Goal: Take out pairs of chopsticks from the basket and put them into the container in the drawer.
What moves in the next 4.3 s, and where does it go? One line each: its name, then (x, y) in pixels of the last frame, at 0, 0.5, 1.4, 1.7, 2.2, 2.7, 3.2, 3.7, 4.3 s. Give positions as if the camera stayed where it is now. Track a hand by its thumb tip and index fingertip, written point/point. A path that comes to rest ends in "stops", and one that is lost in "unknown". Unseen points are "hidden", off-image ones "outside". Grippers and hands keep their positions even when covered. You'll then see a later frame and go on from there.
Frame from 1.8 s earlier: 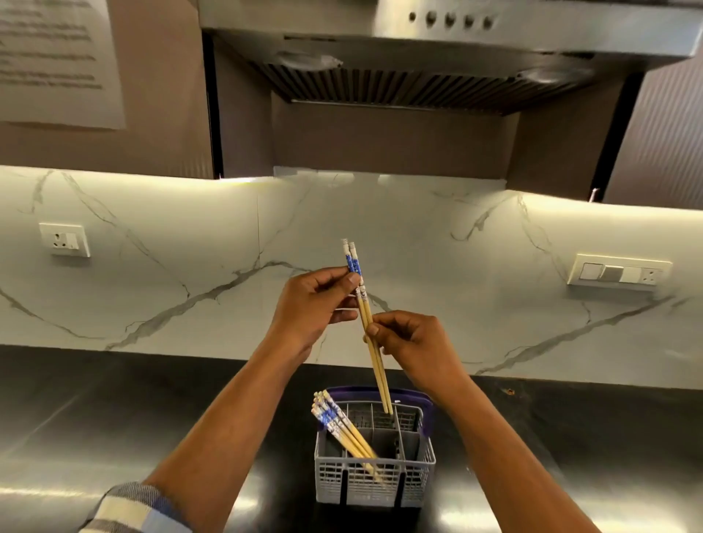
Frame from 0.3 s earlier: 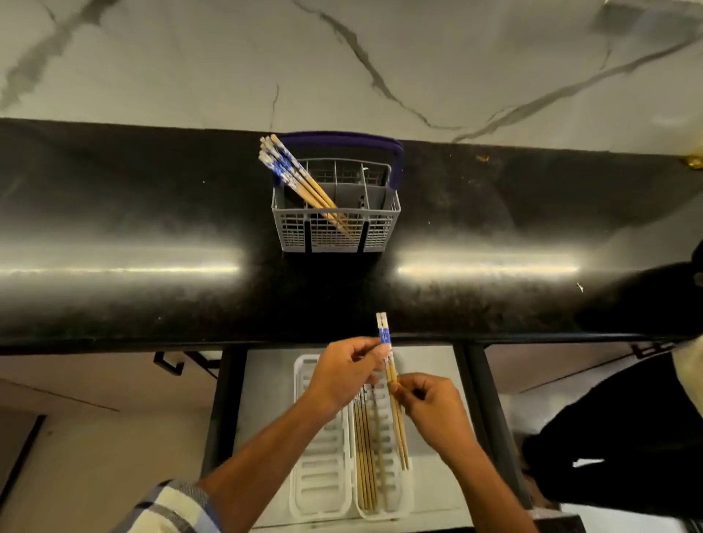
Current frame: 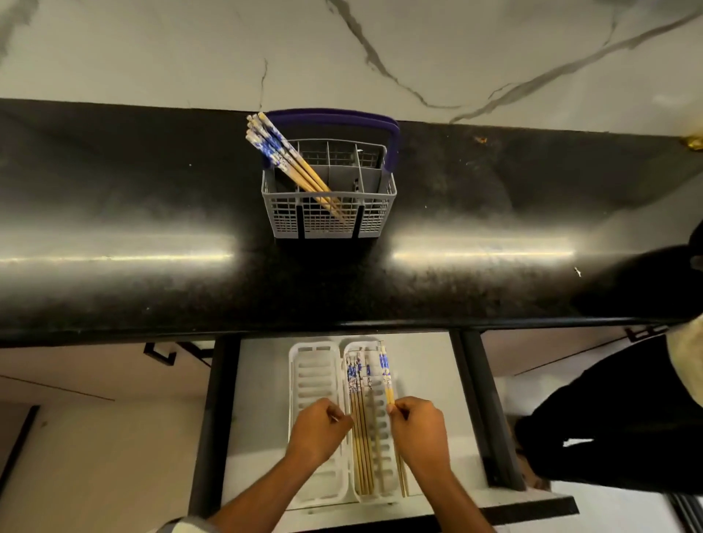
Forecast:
pair of wooden chopsticks with blue-white tops: (393, 415) (377, 419) (368, 419) (368, 419) (370, 419) (371, 420) (362, 410) stops
left hand: (354, 418)/(346, 426) (350, 426)/(344, 431) (350, 425)/(342, 431) (350, 426)/(343, 431) (351, 426)/(343, 431) (348, 427)/(342, 430) (319, 303)/(320, 309) (274, 163)/(275, 166) (263, 129)/(272, 135)
right hand: (393, 407)/(385, 417) (376, 394)/(378, 394) (365, 402)/(371, 399) (362, 405)/(369, 400) (358, 392)/(362, 377) (356, 395)/(360, 390) (346, 266)/(344, 255) (279, 158)/(281, 167) (276, 139)/(273, 141)

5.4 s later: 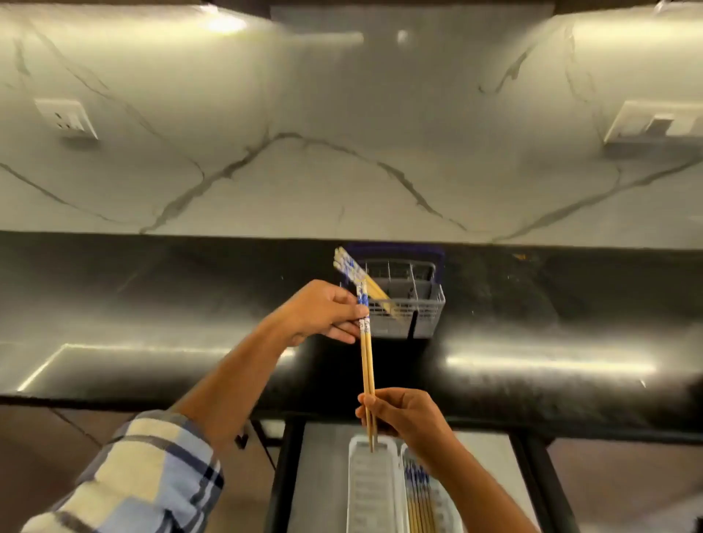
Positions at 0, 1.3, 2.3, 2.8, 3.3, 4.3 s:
pair of wooden chopsticks with blue-white tops: (367, 363) (354, 522) outside outside stops
left hand: (365, 322)/(365, 327) (363, 461)/(350, 469) (357, 457)/(352, 446) (350, 453)/(348, 449) (338, 372)/(340, 376) (342, 267)/(350, 276)
right hand: (367, 408)/(359, 416) outside outside outside (370, 413)/(368, 423) (386, 333)/(384, 346)

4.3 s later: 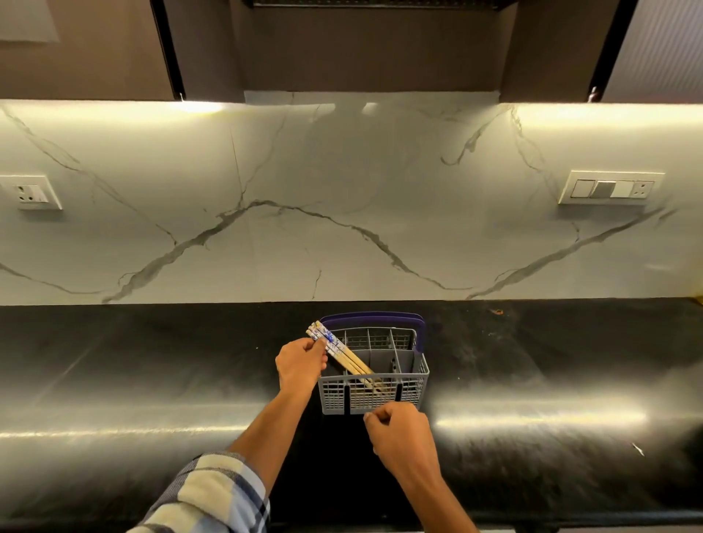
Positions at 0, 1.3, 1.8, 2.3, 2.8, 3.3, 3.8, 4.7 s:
pair of wooden chopsticks with blue-white tops: (346, 364) (334, 528) outside outside outside outside outside outside
left hand: (319, 338)/(327, 347) (332, 445)/(336, 451) outside outside outside outside outside outside
right hand: (369, 414)/(367, 431) outside outside outside outside outside outside outside

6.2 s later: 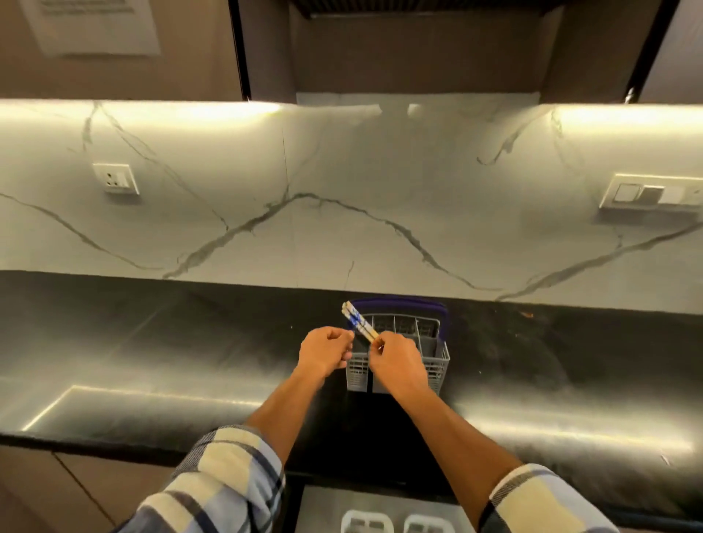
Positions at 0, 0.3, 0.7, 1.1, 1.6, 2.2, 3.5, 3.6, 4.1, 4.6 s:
pair of wooden chopsticks with blue-white tops: hidden hidden (370, 329) (367, 301) (350, 241) (375, 392) outside outside outside outside
left hand: (349, 334)/(352, 341) (350, 334)/(356, 336) (360, 321)/(362, 324) (355, 280)/(358, 280) (339, 202)/(343, 200) (374, 347)/(377, 348) outside outside outside outside
right hand: (373, 344)/(374, 350) (364, 323)/(364, 322) (362, 317)/(360, 319) (362, 280)/(357, 281) (364, 283)/(359, 283) (378, 438)/(372, 445) outside outside outside outside

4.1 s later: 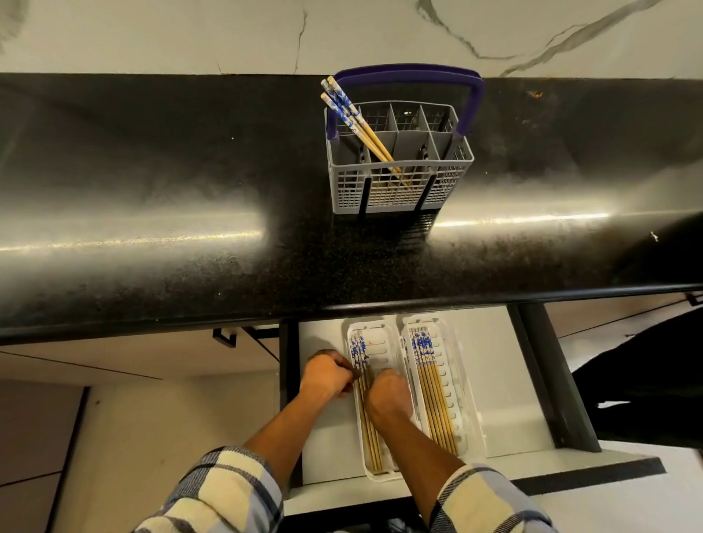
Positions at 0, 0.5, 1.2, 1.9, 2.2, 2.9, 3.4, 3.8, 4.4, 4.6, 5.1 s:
pair of wooden chopsticks with blue-white tops: hidden hidden hidden hidden hidden hidden (372, 136) (372, 129) outside outside outside
left hand: (354, 373)/(350, 369) (354, 372)/(353, 369) (355, 371)/(350, 369) (356, 373)/(350, 368) (357, 370)/(350, 368) (347, 131)/(354, 133) (353, 112)/(363, 119) (357, 107)/(366, 111) outside outside outside
right hand: (383, 377)/(381, 380) (380, 378)/(382, 381) (380, 380)/(383, 377) (383, 385)/(385, 381) (383, 385)/(379, 387) (377, 131)/(370, 134) (367, 128)/(363, 134) (372, 117)/(366, 126) (393, 9)/(377, 1) outside outside

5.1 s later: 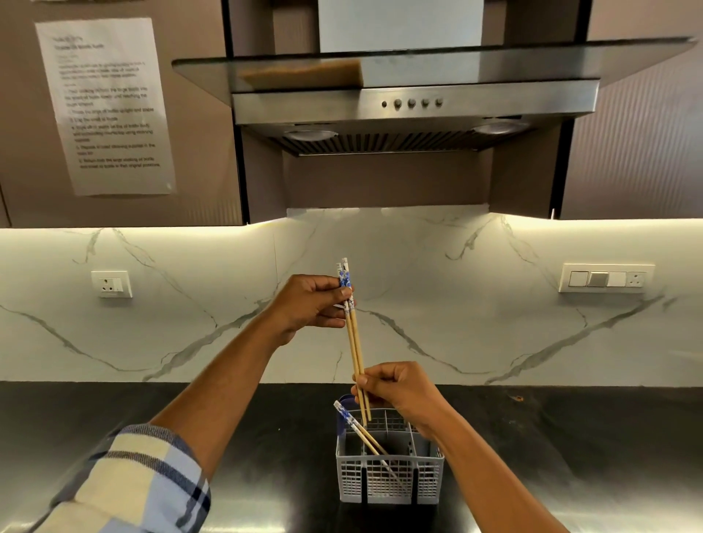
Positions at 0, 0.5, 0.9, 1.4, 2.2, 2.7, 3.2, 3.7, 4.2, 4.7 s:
pair of wooden chopsticks with blue-white tops: (355, 340) (364, 352) (372, 358) (370, 367) outside outside outside outside stops
left hand: (347, 293)/(352, 290) (360, 302)/(366, 297) (368, 306)/(375, 301) (363, 314)/(369, 312) (359, 532)/(365, 527) outside outside outside outside outside
right hand: (360, 381)/(355, 382) (367, 398)/(359, 399) (374, 402)/(366, 404) (374, 412)/(365, 411) outside outside outside outside outside outside

